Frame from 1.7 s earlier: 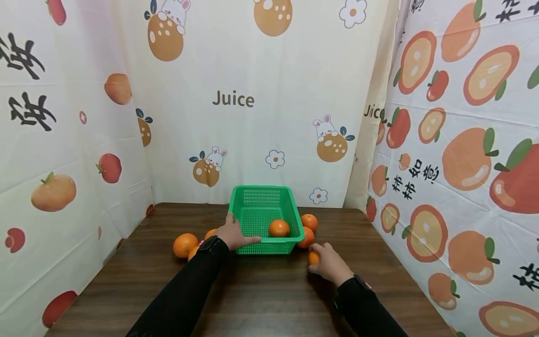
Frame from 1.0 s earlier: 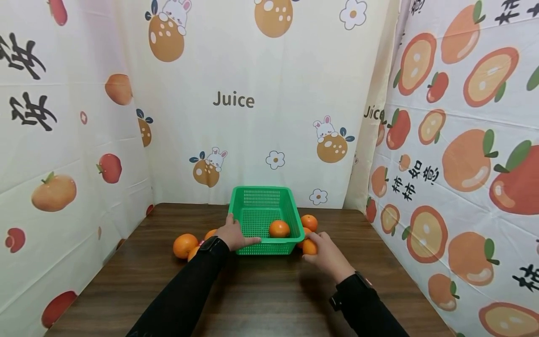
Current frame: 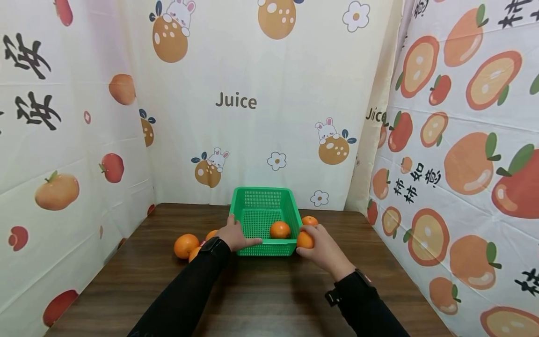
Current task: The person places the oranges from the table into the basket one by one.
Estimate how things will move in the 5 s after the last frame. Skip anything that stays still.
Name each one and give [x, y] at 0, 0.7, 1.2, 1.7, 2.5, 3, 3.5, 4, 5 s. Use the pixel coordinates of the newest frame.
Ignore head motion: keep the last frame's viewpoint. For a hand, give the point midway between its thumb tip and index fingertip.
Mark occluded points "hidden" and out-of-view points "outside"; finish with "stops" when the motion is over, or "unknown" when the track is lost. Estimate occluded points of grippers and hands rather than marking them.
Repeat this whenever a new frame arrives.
orange: [305, 241] [294, 231] [288, 225] [284, 224] [273, 224] [267, 225] [263, 228] [262, 231] [264, 234]
right hand: [299, 242] [287, 232] [280, 225] [278, 222] [266, 223] [263, 222] [257, 225] [254, 231] [257, 235]

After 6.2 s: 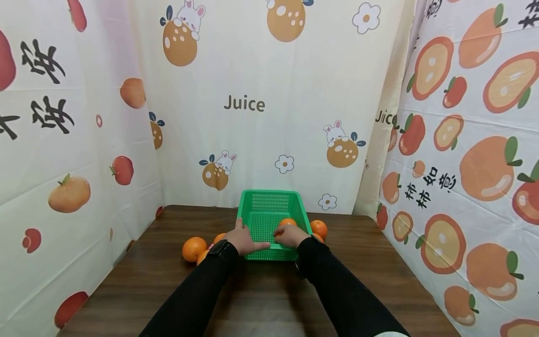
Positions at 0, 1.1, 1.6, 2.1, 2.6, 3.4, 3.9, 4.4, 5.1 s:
right hand: [274, 240] [278, 241] [279, 240] [279, 240] [279, 239] [284, 234] [286, 230] [296, 234] [310, 237]

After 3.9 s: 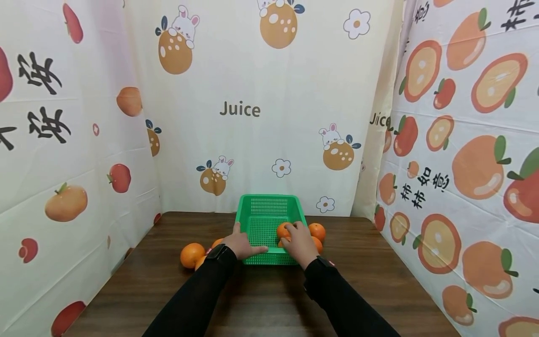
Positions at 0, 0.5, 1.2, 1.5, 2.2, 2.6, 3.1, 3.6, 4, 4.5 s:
right hand: [283, 233] [293, 236] [308, 240] [311, 241] [319, 250] [318, 248] [308, 242] [307, 238] [306, 240] [303, 247]

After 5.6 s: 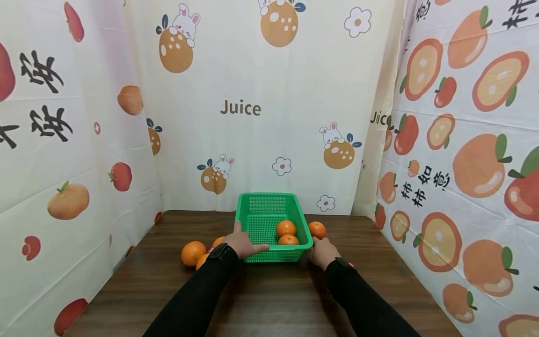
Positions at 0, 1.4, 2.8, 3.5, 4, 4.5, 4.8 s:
right hand: [312, 252] [314, 255] [314, 268] [314, 269] [312, 265] stops

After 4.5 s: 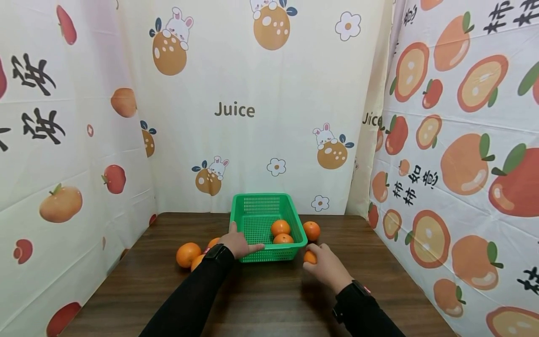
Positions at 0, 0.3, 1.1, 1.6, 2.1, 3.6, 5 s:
orange: [312, 257] [310, 256] [309, 252] [306, 248] [303, 245] [293, 237] [288, 232]
right hand: [306, 261] [306, 260] [305, 254] [302, 251] [298, 247] [287, 238] [281, 231]

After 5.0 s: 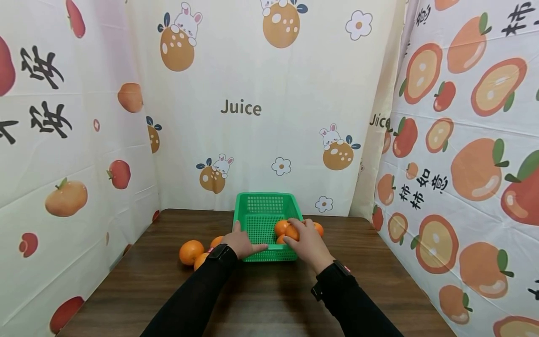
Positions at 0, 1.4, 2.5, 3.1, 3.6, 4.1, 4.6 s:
orange: [292, 233] [287, 231] [276, 234] [272, 237] [268, 239] [267, 242] [266, 243]
right hand: [286, 231] [282, 228] [269, 234] [265, 235] [262, 239] [261, 240] [260, 243]

